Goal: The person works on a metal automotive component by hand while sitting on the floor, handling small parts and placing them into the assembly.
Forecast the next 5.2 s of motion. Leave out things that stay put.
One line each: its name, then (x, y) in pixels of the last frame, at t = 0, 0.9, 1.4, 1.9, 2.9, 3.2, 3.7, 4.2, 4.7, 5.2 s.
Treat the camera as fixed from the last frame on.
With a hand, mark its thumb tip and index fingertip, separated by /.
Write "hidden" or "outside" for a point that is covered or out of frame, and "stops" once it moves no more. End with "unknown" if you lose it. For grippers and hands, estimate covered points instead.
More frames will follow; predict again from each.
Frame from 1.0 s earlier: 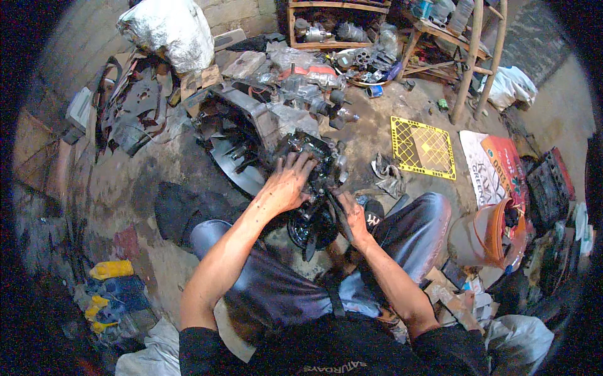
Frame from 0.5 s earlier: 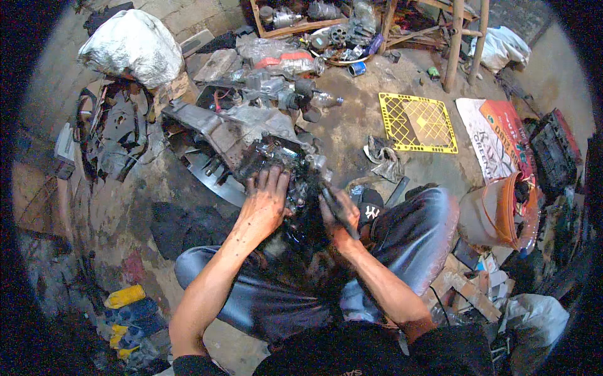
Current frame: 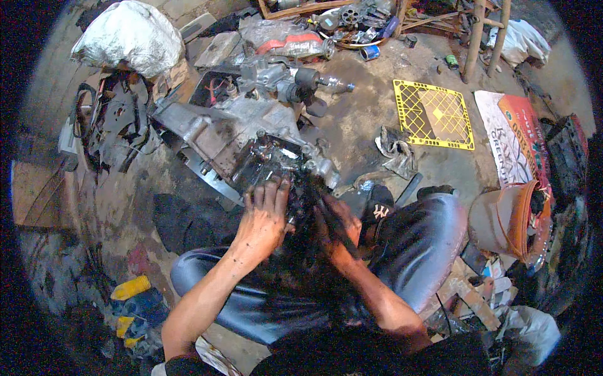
dark metal chisel-like tool: (337, 228) (346, 216) (332, 216) (334, 215) (342, 225) (343, 220) (340, 217) (348, 221) (339, 211) (346, 223)
left hand: (294, 226)/(286, 178) (295, 220)/(288, 172) (298, 220)/(291, 172) (296, 217)/(276, 169) (293, 226)/(291, 221) (293, 221)/(289, 221) (293, 227)/(290, 220) (303, 227)/(299, 202) stops
right hand: (316, 219)/(321, 198) (329, 210)/(329, 195) (323, 210)/(322, 195) (320, 209)/(324, 194) (326, 214)/(329, 201) (330, 205)/(331, 194) (325, 205)/(328, 191) (332, 209)/(334, 198) (323, 203)/(323, 191) (326, 211)/(330, 201)

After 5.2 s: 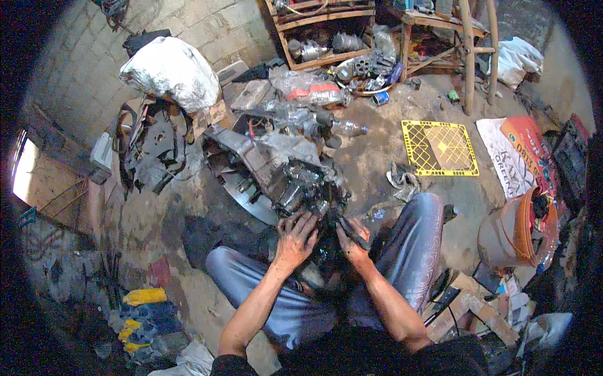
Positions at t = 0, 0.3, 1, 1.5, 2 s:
dark metal chisel-like tool: (352, 233) (349, 230) (346, 241) (337, 240) (355, 233)

